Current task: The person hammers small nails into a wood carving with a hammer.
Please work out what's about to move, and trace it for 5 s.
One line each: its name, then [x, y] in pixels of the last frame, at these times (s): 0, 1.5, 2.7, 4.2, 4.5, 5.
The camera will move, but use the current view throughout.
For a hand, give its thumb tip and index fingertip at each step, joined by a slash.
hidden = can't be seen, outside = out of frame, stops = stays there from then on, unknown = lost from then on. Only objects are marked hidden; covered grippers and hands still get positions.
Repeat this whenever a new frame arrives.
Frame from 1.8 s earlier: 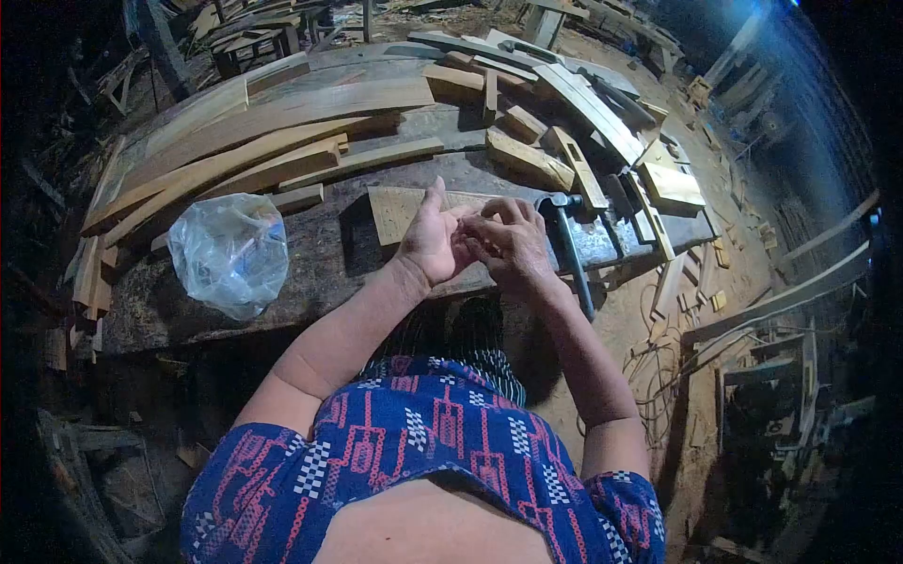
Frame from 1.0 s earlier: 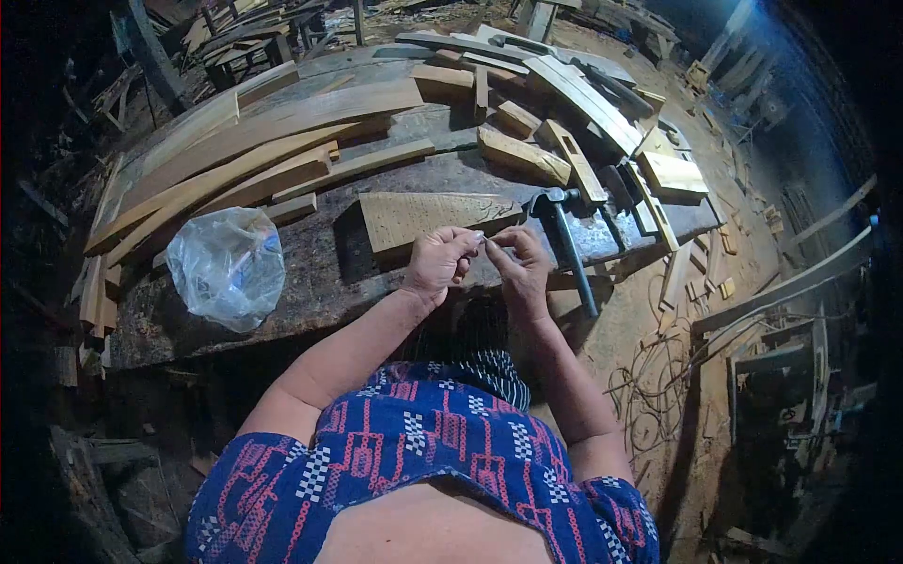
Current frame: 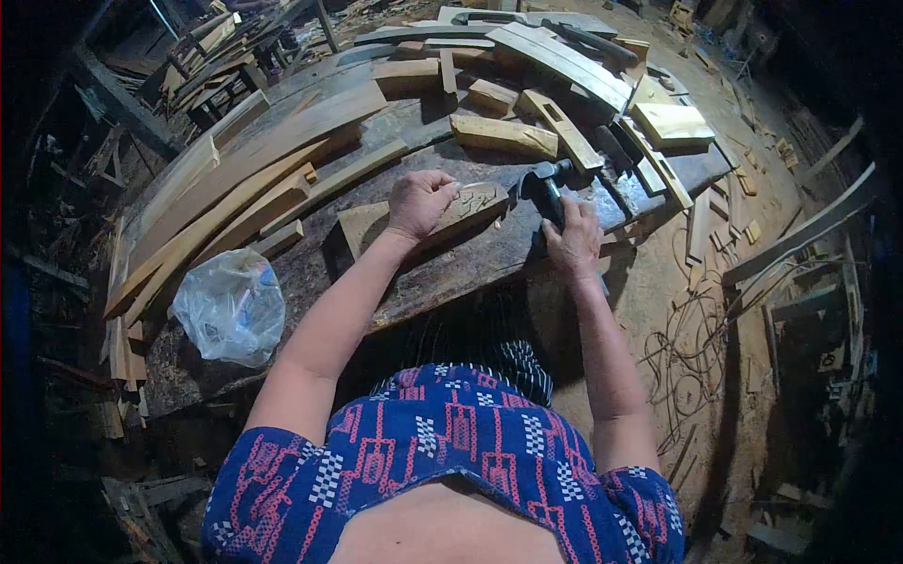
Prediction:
claw hammer: [556, 209] [491, 166] [493, 166] [495, 164] [480, 189] [473, 190]
left hand: [457, 187]/[452, 186] [462, 201]/[454, 195] [460, 198]/[454, 193] [433, 199]/[428, 200] [430, 193]/[426, 196] [396, 169]/[395, 160]
right hand: [548, 223]/[564, 199] [511, 198]/[495, 159] [509, 188]/[493, 151] [504, 192]/[496, 156] [499, 205]/[486, 172] [488, 226]/[476, 189]

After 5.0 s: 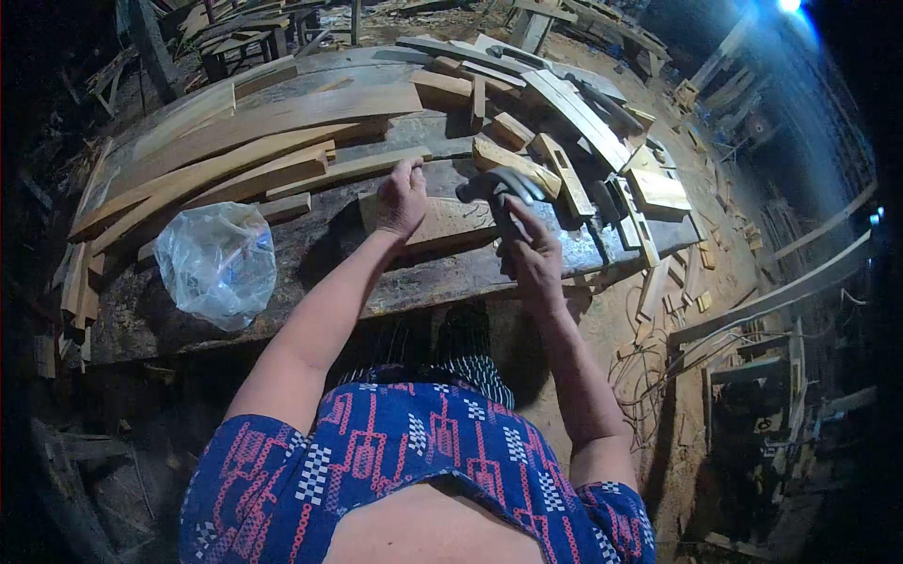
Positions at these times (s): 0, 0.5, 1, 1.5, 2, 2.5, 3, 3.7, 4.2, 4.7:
claw hammer: [505, 209] [480, 224] [486, 207] [553, 218] [558, 245] stops
handful of small nails: hidden hidden hidden hidden [409, 216] [260, 246] [321, 265] hidden hidden hidden
left hand: [420, 170]/[420, 162] [414, 165]/[417, 161] [413, 167]/[416, 163] [390, 166]/[403, 166] [385, 178]/[425, 180] [241, 212]/[278, 204] [266, 223]/[336, 213] [310, 269]/[347, 275] [190, 288]/[184, 301] [205, 210]/[221, 212]
right hand: [504, 244]/[500, 209] [492, 236]/[487, 208] [490, 238]/[486, 209] [550, 227]/[559, 209] [554, 237]/[557, 230] [546, 239]/[558, 224] [466, 248]/[464, 222] [397, 256]/[396, 251] [422, 269]/[425, 272] [424, 274]/[427, 276]

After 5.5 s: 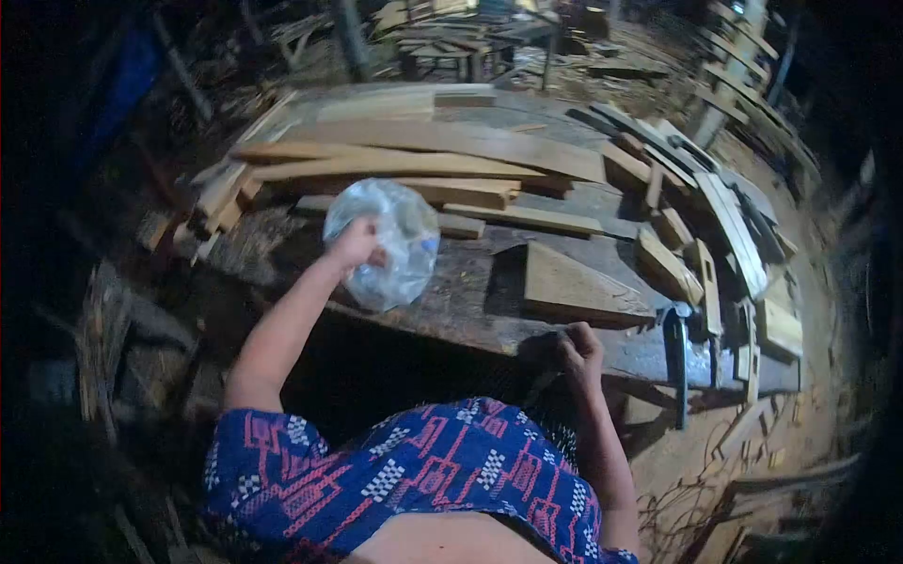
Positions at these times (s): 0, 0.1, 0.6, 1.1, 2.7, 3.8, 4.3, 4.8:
clear plastic bag: [384, 243] [382, 243] [373, 236] [376, 225] [375, 228] [375, 227] [378, 227] [373, 233]
left hand: [388, 238]/[392, 228] [383, 234]/[392, 234] [395, 266]/[391, 245] [415, 257]/[411, 244] [408, 256]/[409, 243] [404, 238]/[407, 218] [379, 217]/[391, 214] [310, 253]/[318, 257]

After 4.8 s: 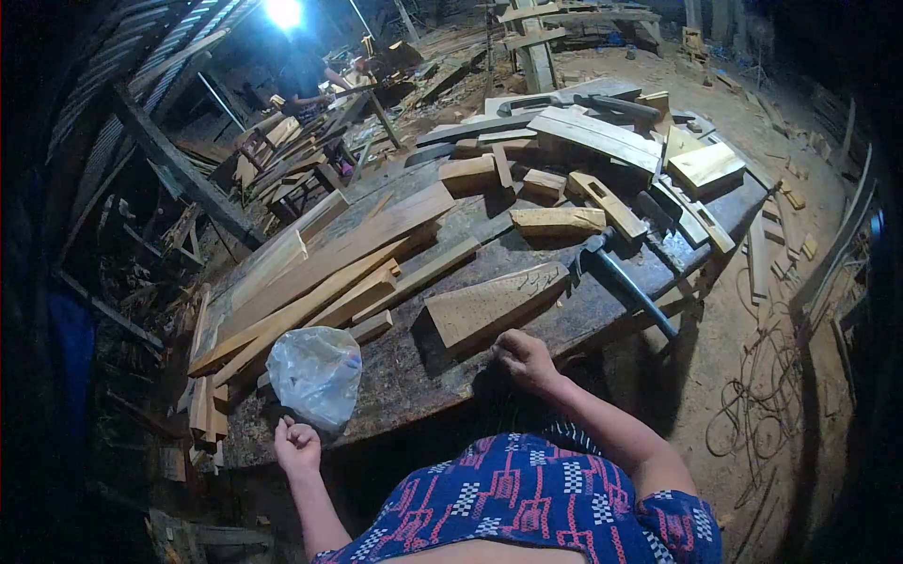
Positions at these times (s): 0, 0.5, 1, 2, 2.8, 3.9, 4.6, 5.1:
claw hammer: [622, 278] [622, 278] [622, 278] [612, 273] [633, 247] [555, 274] [545, 279] [547, 269]
small nail: hidden [490, 370] [497, 374] [520, 274] [520, 279] stops
left hand: [280, 417]/[286, 417] [466, 377]/[476, 377] [488, 371]/[490, 373] [518, 275]/[518, 278] [518, 283]/[516, 284] [527, 290]/[523, 286] [524, 291]/[520, 288] [522, 292]/[517, 293]
right hand: [497, 356]/[499, 346] [497, 367]/[497, 363] [502, 376]/[502, 357] [613, 282]/[623, 267] [621, 261]/[625, 276] [560, 292]/[565, 288] stops

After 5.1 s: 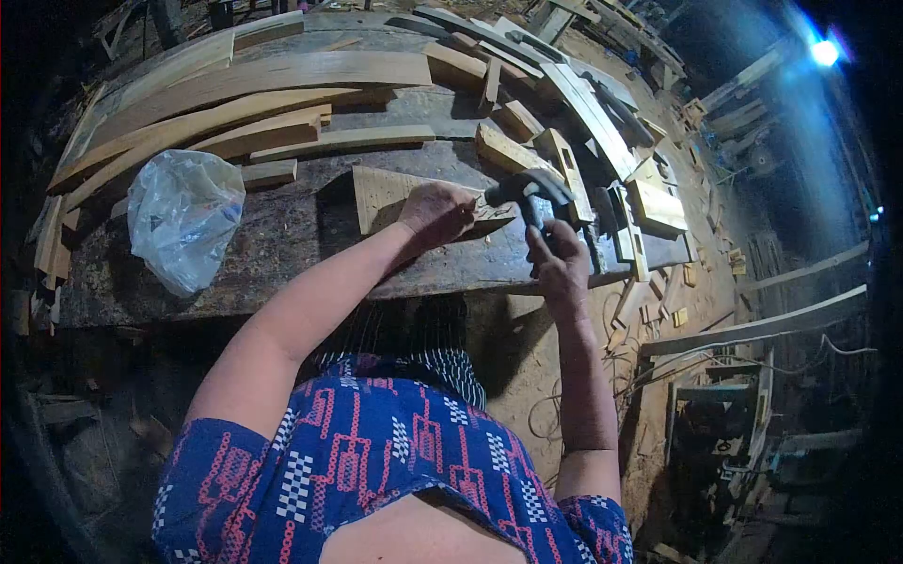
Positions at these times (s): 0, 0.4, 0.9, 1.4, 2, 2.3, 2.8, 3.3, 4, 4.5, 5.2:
claw hammer: [535, 211] [537, 215] [531, 225] [536, 226] [578, 226] [555, 237] [578, 263] [578, 263] [578, 263] [557, 237] [557, 239]
handful of small nails: hidden hidden hidden hidden hidden [434, 229] [461, 240] [465, 265] hidden hidden hidden
small nail: hidden hidden hidden hidden hidden hidden hidden hidden [483, 272] [469, 195] [469, 184]
left hand: [471, 213]/[463, 210] [471, 209]/[468, 205] [445, 192]/[433, 191] [444, 189]/[434, 191] [437, 162]/[434, 168] [432, 181]/[458, 197] [433, 180]/[482, 210] [449, 200]/[506, 235] [475, 285]/[484, 281] [465, 200]/[462, 204] [467, 186]/[462, 185]
right hand: [528, 231]/[527, 233] [529, 237]/[531, 235] [522, 246]/[527, 238] [520, 250]/[529, 234] [572, 235]/[583, 225] [552, 241]/[558, 230] [498, 253]/[502, 233] [479, 268]/[482, 252] [485, 275]/[499, 276] [541, 247]/[554, 234] [543, 248]/[564, 236]

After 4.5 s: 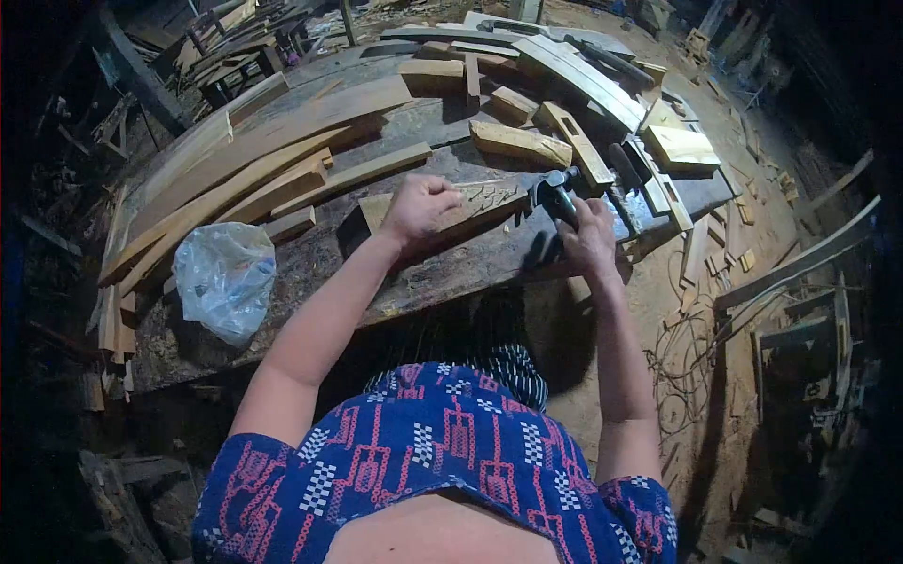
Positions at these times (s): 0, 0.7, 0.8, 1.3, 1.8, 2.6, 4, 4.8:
claw hammer: [564, 209] [568, 210] [571, 211] [571, 209] [571, 215] [575, 224] [575, 224] [582, 215]
left hand: [460, 199]/[460, 203] [465, 185]/[462, 185] [465, 185]/[463, 185] [465, 189]/[460, 189] [467, 193]/[459, 191] [454, 190]/[457, 189] [462, 189]/[461, 186] [466, 194]/[455, 191]
right hand: [558, 223]/[568, 206] [563, 224]/[581, 205] [563, 224]/[581, 206] [564, 223]/[580, 210] [564, 222]/[579, 205] [467, 186]/[475, 183] [481, 181]/[487, 168] [585, 230]/[598, 232]

